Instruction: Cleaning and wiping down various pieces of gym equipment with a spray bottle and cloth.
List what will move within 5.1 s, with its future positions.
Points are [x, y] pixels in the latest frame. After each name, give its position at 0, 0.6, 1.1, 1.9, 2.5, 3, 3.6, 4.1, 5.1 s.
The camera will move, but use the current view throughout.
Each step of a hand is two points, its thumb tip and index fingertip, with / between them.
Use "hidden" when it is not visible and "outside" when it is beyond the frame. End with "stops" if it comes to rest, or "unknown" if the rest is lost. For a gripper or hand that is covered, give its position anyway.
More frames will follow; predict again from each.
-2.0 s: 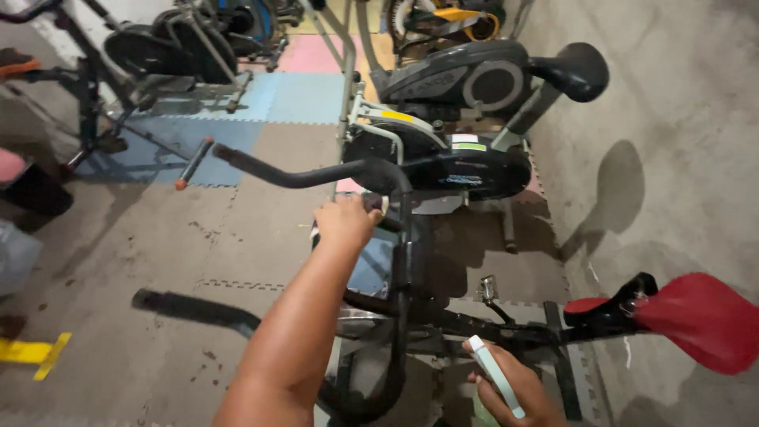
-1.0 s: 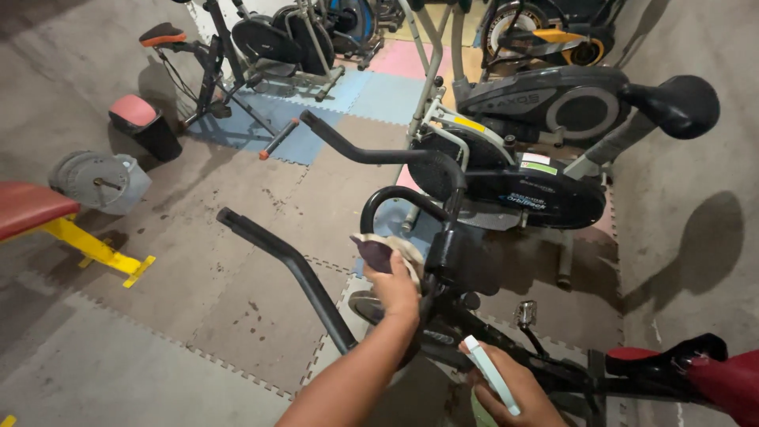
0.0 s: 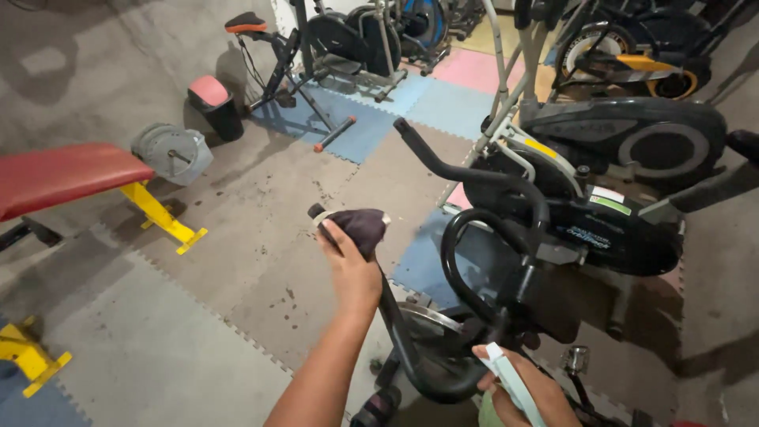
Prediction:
purple and beige cleaning cloth: [356, 227] [360, 126] [489, 211] [487, 230] [495, 206] [459, 168] [441, 37] [443, 112] [422, 150]
green spray bottle: [505, 396] [512, 343] [515, 337] [516, 385] [531, 371] [518, 293] [438, 181] [418, 172] [336, 75]
left hand: [367, 248]/[327, 220] [360, 154]/[341, 106] [467, 219]/[477, 187] [510, 245]/[500, 242] [498, 217]/[476, 217] [449, 170]/[462, 163] [428, 39]/[435, 47] [442, 131]/[445, 130] [447, 140]/[438, 153]
right hand: [497, 387]/[480, 350] [511, 336]/[498, 310] [507, 338]/[514, 306] [523, 366]/[508, 354] [535, 348]/[516, 343] [505, 298]/[522, 268] [431, 177]/[452, 162] [413, 172]/[434, 150] [337, 77]/[370, 66]

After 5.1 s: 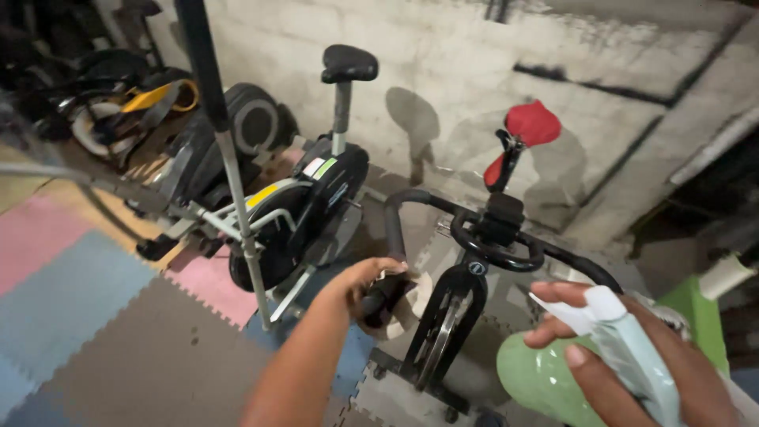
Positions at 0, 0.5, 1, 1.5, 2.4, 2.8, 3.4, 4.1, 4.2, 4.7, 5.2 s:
purple and beige cleaning cloth: [394, 301] [409, 303] [409, 355] [359, 341] [360, 243] [366, 235] [395, 216] [445, 214] [447, 213] [424, 219] [431, 265]
green spray bottle: [575, 362] outside outside outside [436, 392] [432, 365] [439, 359] [473, 397] [473, 402] [476, 421] outside
left hand: [398, 265]/[401, 281] [393, 265]/[404, 272] [388, 331]/[402, 335] [332, 345]/[346, 331] [355, 246]/[375, 251] [362, 235]/[379, 244] [425, 254]/[427, 230] [434, 214]/[427, 212] [434, 219]/[425, 219] [416, 209]/[428, 218] [424, 260]/[437, 270]
right hand: [574, 362]/[552, 298] outside/[467, 385] outside outside [423, 381]/[415, 354] [421, 350]/[418, 325] [431, 352]/[435, 322] [461, 401]/[466, 375] [458, 408]/[465, 382] outside/[470, 398] [450, 426]/[455, 391]

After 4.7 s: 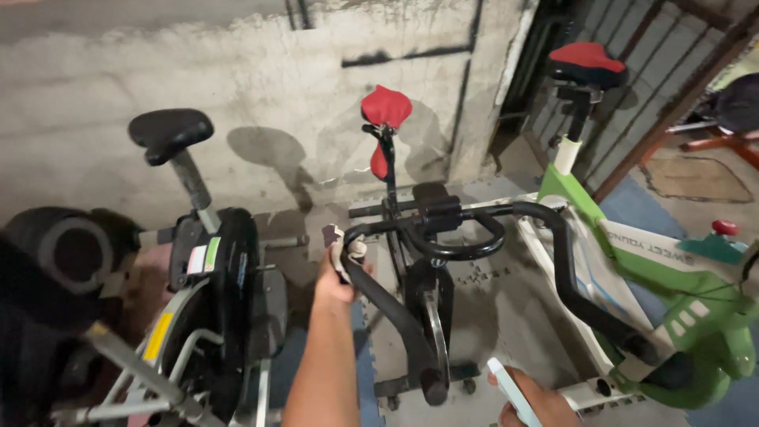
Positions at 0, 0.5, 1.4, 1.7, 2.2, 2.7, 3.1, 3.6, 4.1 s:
purple and beige cleaning cloth: [345, 250] [388, 292] [332, 384] [424, 390] [396, 336] [356, 288] [341, 260] [361, 239] [344, 249]
green spray bottle: [512, 399] [520, 421] outside outside outside [485, 409] [474, 391] [458, 354] [444, 331]
left hand: [332, 245]/[348, 246] [379, 293]/[395, 293] [367, 398]/[354, 399] [434, 358]/[426, 360] [414, 331]/[400, 339] [376, 291]/[364, 292] [362, 267]/[347, 275] [363, 244]/[351, 253] [328, 233]/[354, 251]
right hand: [508, 417]/[494, 383] outside/[489, 394] outside/[507, 423] outside/[495, 423] outside/[472, 394] [475, 415]/[460, 369] [469, 403]/[449, 356] [450, 354]/[436, 315] [424, 324]/[412, 298]

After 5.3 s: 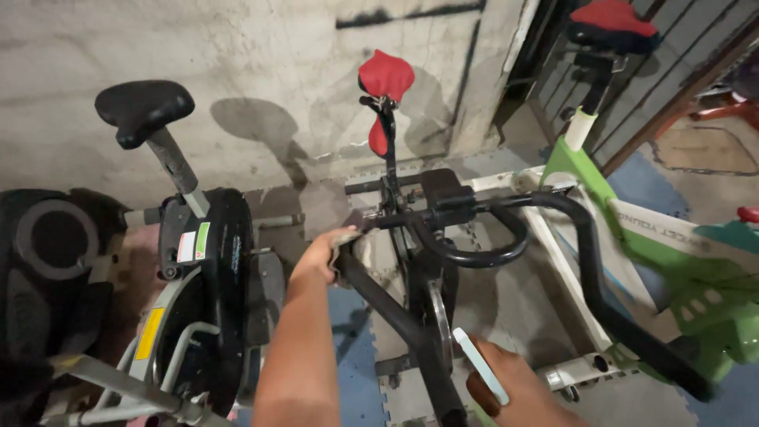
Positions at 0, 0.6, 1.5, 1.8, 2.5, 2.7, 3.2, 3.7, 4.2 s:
purple and beige cleaning cloth: [352, 243] [379, 305] outside outside outside hidden outside outside outside
green spray bottle: [482, 380] outside outside outside outside outside outside outside outside
left hand: [349, 229]/[355, 237] [348, 286]/[373, 280] outside outside unknown
right hand: [478, 385]/[459, 348] outside/[482, 394] outside outside outside outside outside outside outside

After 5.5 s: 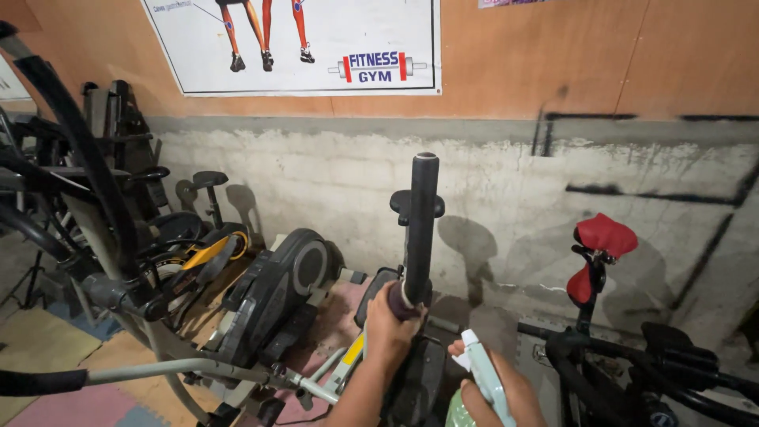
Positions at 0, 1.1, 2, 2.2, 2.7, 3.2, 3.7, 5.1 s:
purple and beige cleaning cloth: [403, 301] [425, 263] [331, 403] [319, 420] outside [333, 392] [383, 292] [381, 415]
green spray bottle: [477, 389] outside outside outside outside outside outside outside
left hand: [418, 315]/[393, 285] [439, 283]/[407, 248] [306, 410]/[322, 388] [296, 421]/[311, 410] outside [311, 393]/[327, 393] [399, 319]/[374, 282] [371, 388]/[386, 417]
right hand: [471, 392]/[460, 351] outside/[455, 393] outside/[423, 419] outside/[419, 426] outside outside outside/[404, 421] outside/[385, 425]

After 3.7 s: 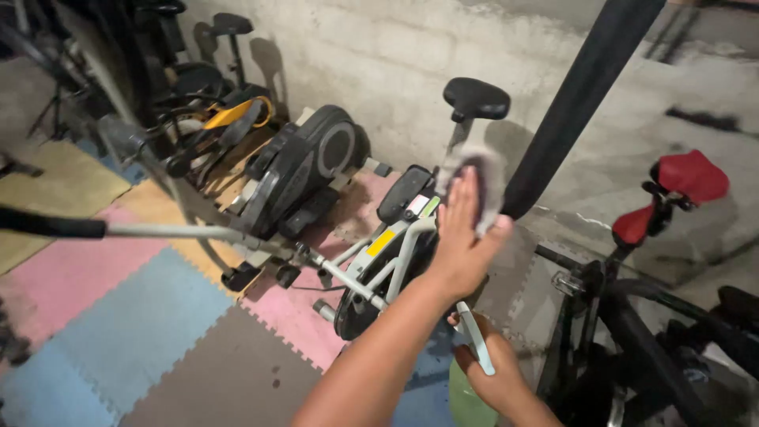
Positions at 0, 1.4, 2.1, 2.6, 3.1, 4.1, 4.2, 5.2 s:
purple and beige cleaning cloth: [473, 186] [409, 301] [414, 299] [410, 305] [380, 322] [412, 313] [414, 310] [424, 322]
green spray bottle: [472, 372] [424, 358] [419, 336] [426, 346] [428, 406] [425, 389] [425, 389] [431, 395]
left hand: [494, 222]/[459, 173] [402, 277]/[413, 304] [416, 307]/[418, 285] [405, 318]/[412, 309] [376, 331]/[377, 330] [399, 301]/[416, 305] [400, 296]/[421, 303] [415, 299]/[420, 311]
right hand: [464, 355]/[455, 319] [415, 345]/[431, 318] [410, 350]/[447, 297] [419, 345]/[430, 305] [418, 376]/[426, 355] [416, 367]/[425, 345] [416, 368]/[424, 345] [421, 373]/[432, 350]

